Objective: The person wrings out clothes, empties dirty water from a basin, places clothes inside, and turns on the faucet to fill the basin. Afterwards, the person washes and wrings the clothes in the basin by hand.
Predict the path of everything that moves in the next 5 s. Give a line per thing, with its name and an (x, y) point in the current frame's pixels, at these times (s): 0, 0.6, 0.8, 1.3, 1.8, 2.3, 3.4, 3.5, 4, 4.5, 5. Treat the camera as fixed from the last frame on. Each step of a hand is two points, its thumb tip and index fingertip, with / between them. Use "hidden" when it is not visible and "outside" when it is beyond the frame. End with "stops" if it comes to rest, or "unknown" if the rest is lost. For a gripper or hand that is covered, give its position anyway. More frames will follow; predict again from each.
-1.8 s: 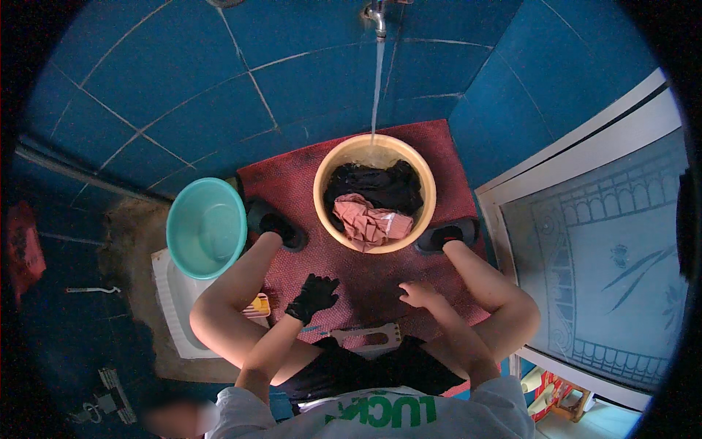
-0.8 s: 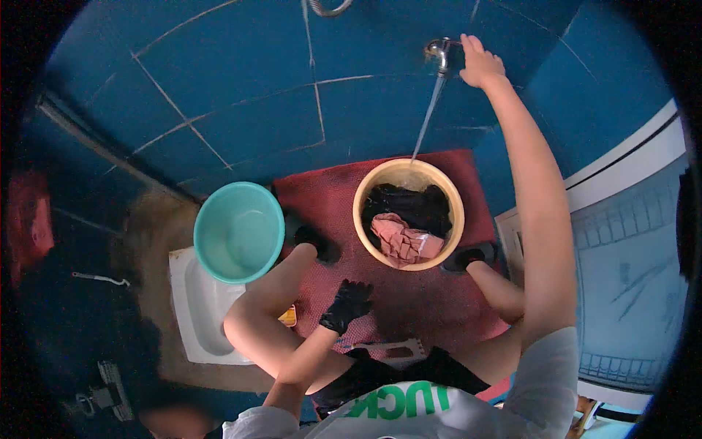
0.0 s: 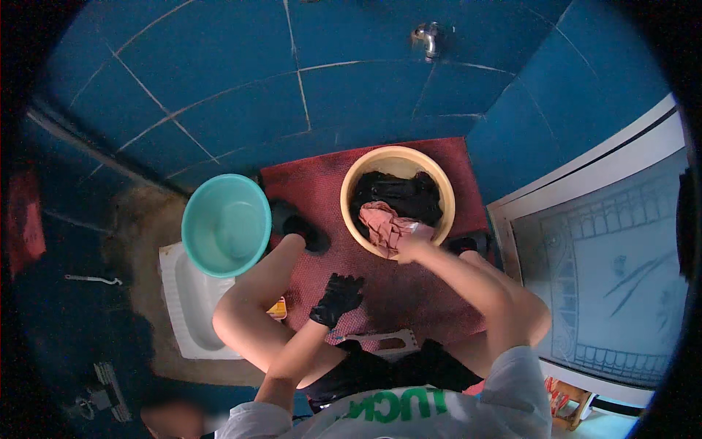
yellow plastic basin: (397, 203) (394, 202) (393, 203) (387, 215) (393, 209) stops
pink garment: (388, 228) (388, 228) (388, 228) (388, 228) (397, 236) (395, 244) (388, 257) (386, 260) (389, 253) (395, 245) (392, 251)
black garment: (400, 194) (400, 194) (400, 194) (400, 194) (400, 189) (390, 197) (384, 204) (380, 206) (383, 204) (389, 197) (386, 202)
left hand: (360, 297)/(360, 281) (354, 297)/(355, 281) (360, 291)/(360, 274) (365, 267)/(365, 246) (378, 246)/(383, 217) unknown
right hand: (403, 260)/(407, 249) (388, 252)/(390, 249) (389, 255)/(388, 251) (387, 267)/(382, 259) (402, 246)/(397, 214) (397, 234)/(396, 203) (394, 221)/(392, 200) (394, 224)/(392, 205) stops

